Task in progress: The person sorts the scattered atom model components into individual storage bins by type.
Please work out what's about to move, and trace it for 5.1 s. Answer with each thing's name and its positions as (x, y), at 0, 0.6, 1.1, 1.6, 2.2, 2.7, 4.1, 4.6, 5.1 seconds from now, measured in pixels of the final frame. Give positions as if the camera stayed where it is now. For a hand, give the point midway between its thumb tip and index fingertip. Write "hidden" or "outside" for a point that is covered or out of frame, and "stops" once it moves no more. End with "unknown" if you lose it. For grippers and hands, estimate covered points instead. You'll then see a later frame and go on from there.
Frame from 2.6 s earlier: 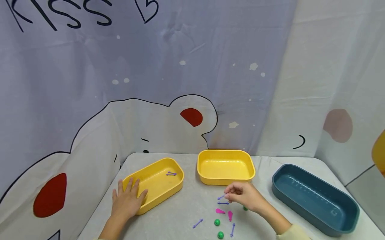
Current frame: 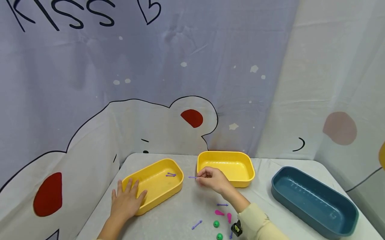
purple connector stick: (194, 177) (185, 173) (179, 170) (177, 168) (171, 166) (175, 180) stops
right hand: (195, 177) (186, 173) (181, 170) (177, 168) (172, 167) (173, 164) (196, 175) (209, 179) (218, 189)

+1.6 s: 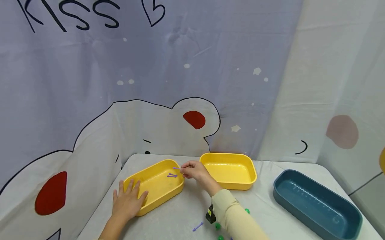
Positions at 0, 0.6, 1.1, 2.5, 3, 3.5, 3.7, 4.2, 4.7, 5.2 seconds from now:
purple connector stick: (178, 169) (173, 167) (177, 180) stops
right hand: (179, 168) (174, 167) (175, 165) (198, 176) (211, 180) (219, 191) (221, 197) (227, 211) (232, 219) (233, 224)

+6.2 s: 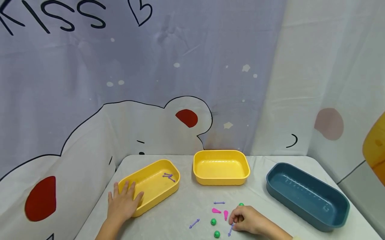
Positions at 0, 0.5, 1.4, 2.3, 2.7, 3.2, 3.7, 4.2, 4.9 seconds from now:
purple connector stick: (231, 229) (229, 226) (225, 217) (214, 204) (208, 199) (201, 194) (194, 189) (187, 185) (179, 178)
right hand: (229, 224) (230, 223) (228, 216) (216, 202) (210, 198) (202, 192) (196, 188) (189, 183) (180, 178)

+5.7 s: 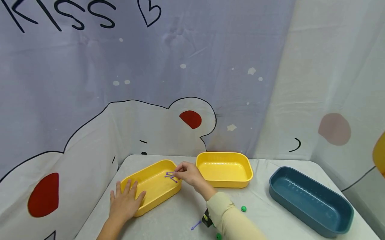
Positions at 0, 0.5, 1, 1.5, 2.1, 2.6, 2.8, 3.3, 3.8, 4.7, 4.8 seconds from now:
right hand: (172, 172) (169, 170) (167, 168) (168, 165) (180, 166) (186, 169) (189, 171) (199, 175) (206, 178) (217, 189) (219, 190)

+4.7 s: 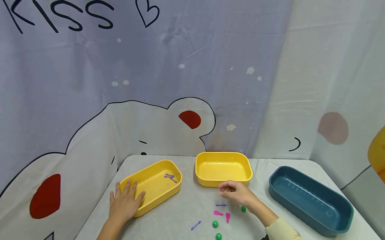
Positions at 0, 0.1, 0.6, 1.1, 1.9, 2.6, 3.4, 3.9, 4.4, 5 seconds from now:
purple connector stick: (221, 205) (221, 205) (221, 205) (221, 205) (221, 205) (221, 204) (222, 200) (217, 196) (212, 192) (206, 187)
right hand: (217, 189) (218, 191) (221, 197) (221, 202) (222, 204) (222, 204) (223, 200) (218, 195) (212, 190) (206, 186)

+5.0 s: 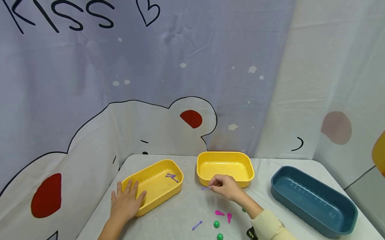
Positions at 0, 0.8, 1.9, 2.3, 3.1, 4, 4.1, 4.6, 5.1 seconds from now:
purple connector stick: (207, 187) (199, 183) (188, 176) (186, 174) (175, 171) (169, 170) (169, 170) (167, 169) (165, 190)
right hand: (207, 186) (199, 181) (189, 175) (186, 173) (176, 170) (170, 169) (170, 169) (168, 167) (173, 166)

